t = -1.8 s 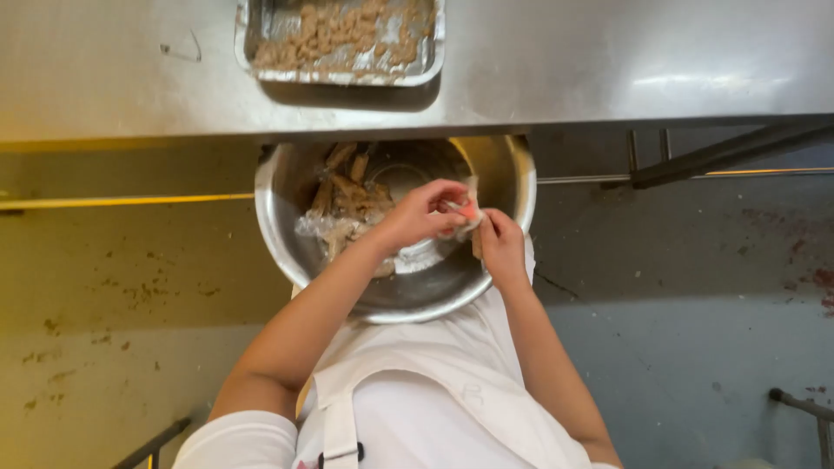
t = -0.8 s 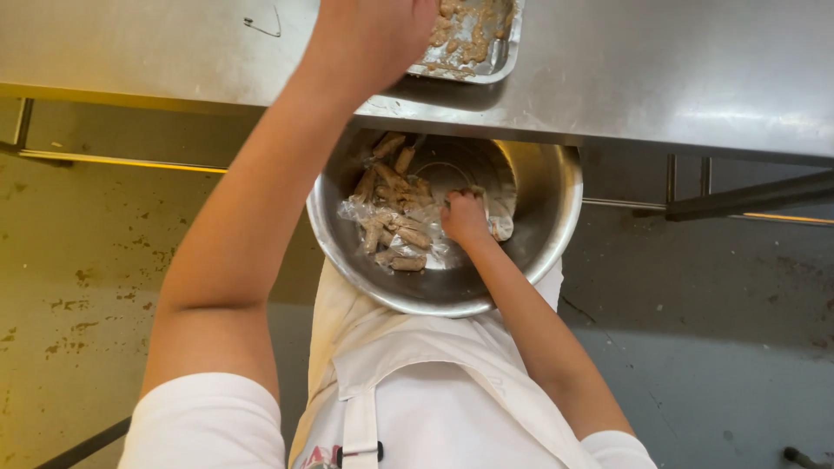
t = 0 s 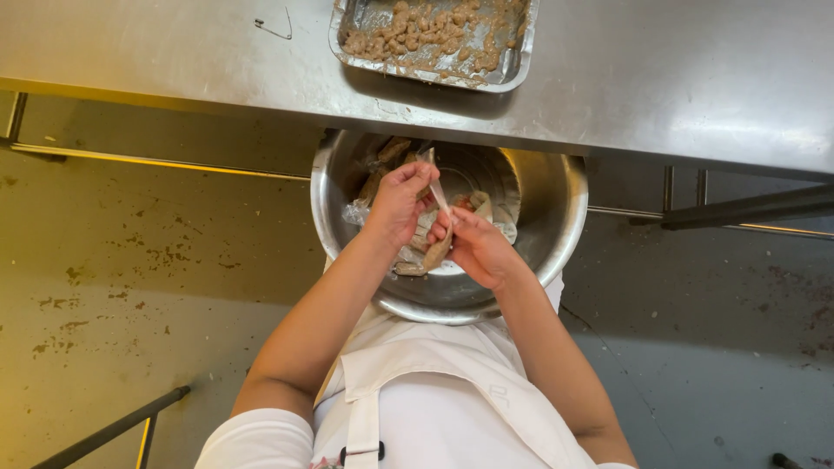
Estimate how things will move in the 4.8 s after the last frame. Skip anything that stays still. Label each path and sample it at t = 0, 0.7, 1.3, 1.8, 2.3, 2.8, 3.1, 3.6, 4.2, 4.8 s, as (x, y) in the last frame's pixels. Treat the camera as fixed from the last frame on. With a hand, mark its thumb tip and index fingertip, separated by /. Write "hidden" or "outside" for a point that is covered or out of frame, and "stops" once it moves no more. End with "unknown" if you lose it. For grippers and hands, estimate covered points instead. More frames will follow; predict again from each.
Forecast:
off-white wiping cloth: (487, 215) (487, 215) (487, 215) (487, 215) (487, 215) (487, 215) (487, 215) (487, 215) (520, 224) (504, 199)
small sausage in clear casing: (437, 251) (487, 254) (544, 257) (440, 215) (442, 236) (456, 231) (460, 255) (503, 265) (510, 246) (543, 252)
left hand: (430, 166)/(433, 169) (446, 235)/(454, 219) (401, 45)/(404, 45) (446, 226)/(445, 197) (448, 202)/(454, 211) (452, 226)/(452, 228) (452, 254)/(455, 248) (509, 250)/(505, 247) (513, 236)/(515, 218) (526, 232)/(530, 189)
right hand: (448, 215)/(443, 223) (457, 231)/(446, 235) (555, 234)/(540, 250) (456, 220)/(454, 223) (456, 217)/(456, 210) (460, 227)/(459, 218) (461, 252)/(464, 243) (510, 246)/(506, 238) (532, 240)/(521, 245) (568, 237)/(555, 232)

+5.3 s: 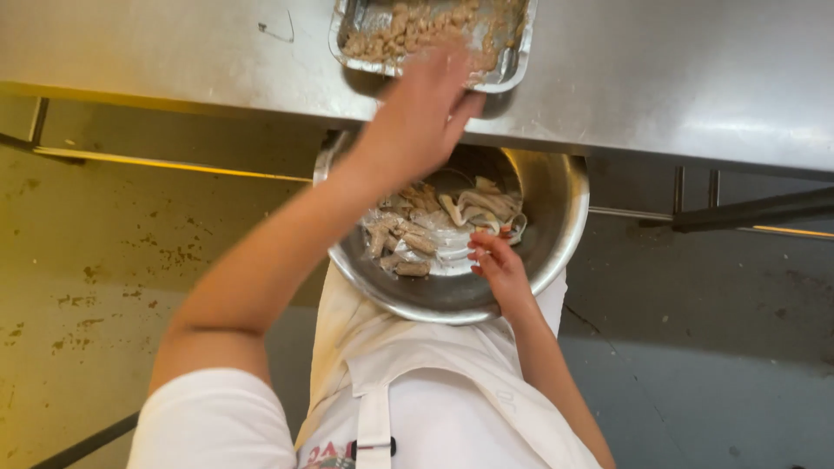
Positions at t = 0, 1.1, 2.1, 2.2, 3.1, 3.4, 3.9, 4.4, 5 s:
off-white wiping cloth: (483, 210) (483, 210) (483, 210) (483, 210) (483, 210) (483, 210) (483, 210) (483, 210) (500, 227)
small sausage in clear casing: hidden (455, 267) (560, 260) (559, 259) (451, 234) (454, 240) (458, 248) (489, 257) (497, 242)
left hand: (468, 101)/(467, 60) (413, 186)/(430, 191) (422, 97)/(429, 96) (392, 60)/(405, 41) (458, 225)/(461, 220) (450, 238)/(451, 236) (452, 249)/(457, 242) (486, 207)/(489, 201) (491, 204)/(500, 218)
right hand: (480, 249)/(473, 237) (457, 236)/(450, 248) (559, 240)/(542, 248) (566, 236)/(549, 248) (458, 238)/(456, 232) (463, 238)/(461, 236) (460, 251)/(468, 244) (503, 233)/(494, 231) (497, 244)/(492, 240)

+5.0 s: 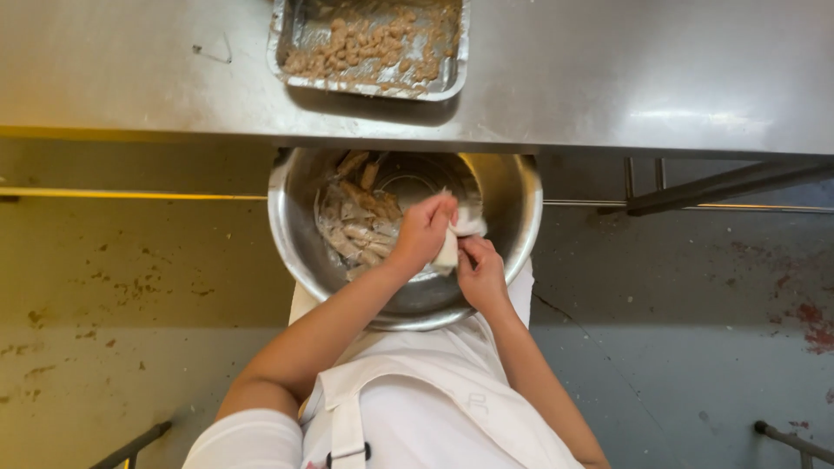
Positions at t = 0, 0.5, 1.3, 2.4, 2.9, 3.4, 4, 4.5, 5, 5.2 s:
off-white wiping cloth: (457, 234) (434, 221) stops
small sausage in clear casing: hidden hidden (411, 234) hidden (478, 241) (457, 250) (419, 244) (415, 250) (414, 269) (426, 271)
left hand: (450, 212)/(459, 224) (449, 160)/(446, 158) (405, 221)/(406, 215) (410, 256)/(411, 245) (392, 117)/(394, 119) (290, 140)/(310, 78) (408, 228)/(417, 238) (415, 249)/(412, 238) (407, 267)/(405, 262) (420, 268)/(421, 265)
right hand: (460, 250)/(454, 246) (478, 233)/(474, 215) (412, 238)/(403, 230) (421, 252)/(413, 261) (487, 243)/(475, 258) (457, 238)/(448, 252) (432, 223)/(431, 223) (424, 245)/(424, 239) (416, 265)/(418, 256) (427, 269)/(429, 261)

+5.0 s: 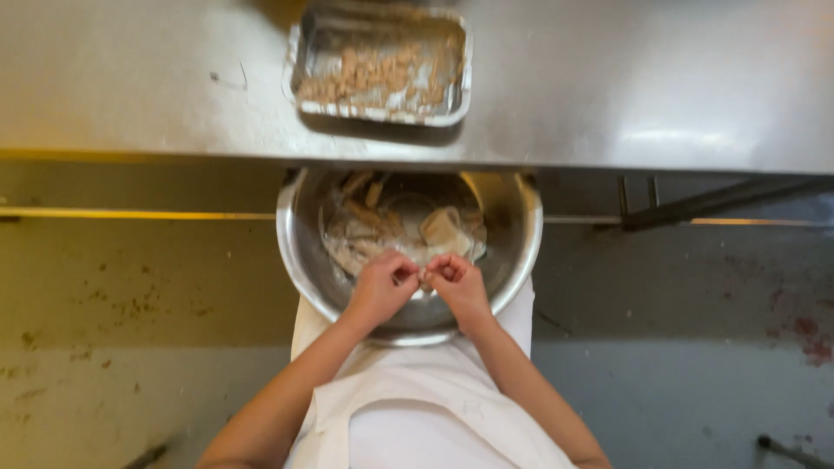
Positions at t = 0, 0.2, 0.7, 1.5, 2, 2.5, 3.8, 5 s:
off-white wiping cloth: (450, 232) (450, 232) (473, 243) (484, 235) (444, 239) stops
small sausage in clear casing: (424, 281) (435, 283) (482, 281) (493, 271) hidden hidden hidden hidden
small sausage in clear casing: hidden hidden hidden hidden hidden hidden (433, 286) (415, 228)
left hand: (416, 279)/(415, 275) (429, 280)/(431, 277) (464, 242)/(463, 229) (471, 241)/(475, 218) unknown
right hand: (425, 277)/(427, 268) (436, 281)/(438, 273) (489, 258)/(479, 257) (495, 260)/(488, 256) (468, 273)/(458, 262) (419, 277)/(409, 276) (427, 257)/(423, 273) (444, 228)/(439, 227)

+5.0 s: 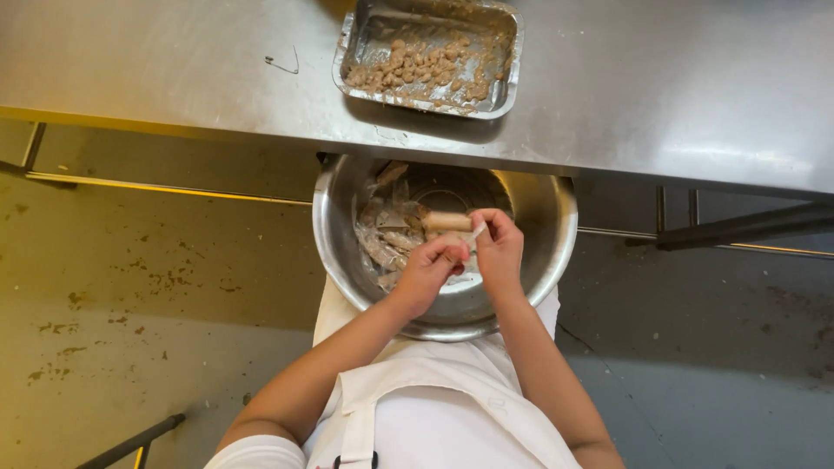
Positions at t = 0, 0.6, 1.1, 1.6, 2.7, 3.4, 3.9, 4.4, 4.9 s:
off-white wiping cloth: (459, 240) (459, 240) (459, 240) (459, 240) (485, 212) (468, 206) stops
small sausage in clear casing: (446, 221) (455, 243) (456, 263) (497, 276) (489, 213) hidden hidden hidden hidden
small sausage in clear casing: hidden hidden hidden hidden hidden (469, 281) (461, 279) (463, 271) (430, 280)
left hand: (462, 244)/(468, 255) (453, 248)/(455, 242) (453, 262)/(455, 256) (489, 219)/(492, 209) (482, 217)/(484, 208) (470, 213)/(474, 222) (462, 292)/(456, 273) (447, 264)/(461, 265) (424, 309)/(411, 299)
right hand: (474, 224)/(469, 223) (459, 246)/(458, 241) (460, 263)/(462, 256) (504, 253)/(497, 251) (488, 255)/(493, 248) (487, 220)/(471, 215) (499, 253)/(494, 248) (472, 286)/(466, 266) (496, 243)/(489, 241)

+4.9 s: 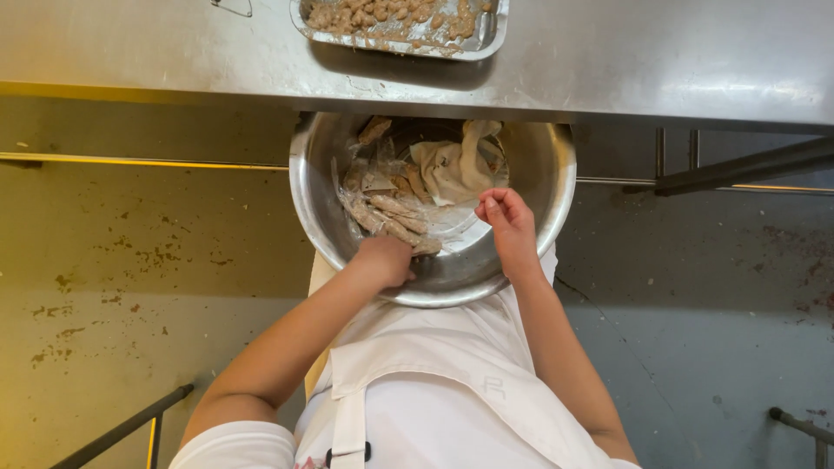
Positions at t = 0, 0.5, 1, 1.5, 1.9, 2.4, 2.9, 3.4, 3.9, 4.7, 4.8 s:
open safety pin: (235, 9) (235, 9) (235, 9) (235, 9) (235, 9) (235, 17) (235, 26) (235, 37) (247, 46) stops
small sausage in clear casing: hidden (443, 256) (452, 252) (426, 209) (435, 231) (437, 194) (443, 201) (457, 203) (468, 211) (436, 181) (443, 192)
left hand: (417, 274)/(403, 265) (420, 198)/(427, 204) (419, 179)/(410, 163) (426, 192)/(439, 217) (283, 60)/(270, 38) (315, 101)/(315, 97) (434, 176)/(444, 176) (313, 52)/(311, 14) (441, 196)/(437, 189) (452, 221)/(452, 242) (437, 221)/(443, 218)
right hand: (489, 200)/(482, 198) (443, 225)/(435, 233) (449, 227)/(440, 239) (426, 220)/(415, 230) (438, 221)/(430, 237) (464, 184)/(457, 183) (463, 176)/(459, 171) (456, 193)/(450, 207) (468, 214)/(462, 222) (465, 180)/(458, 181) (474, 192)/(463, 187)

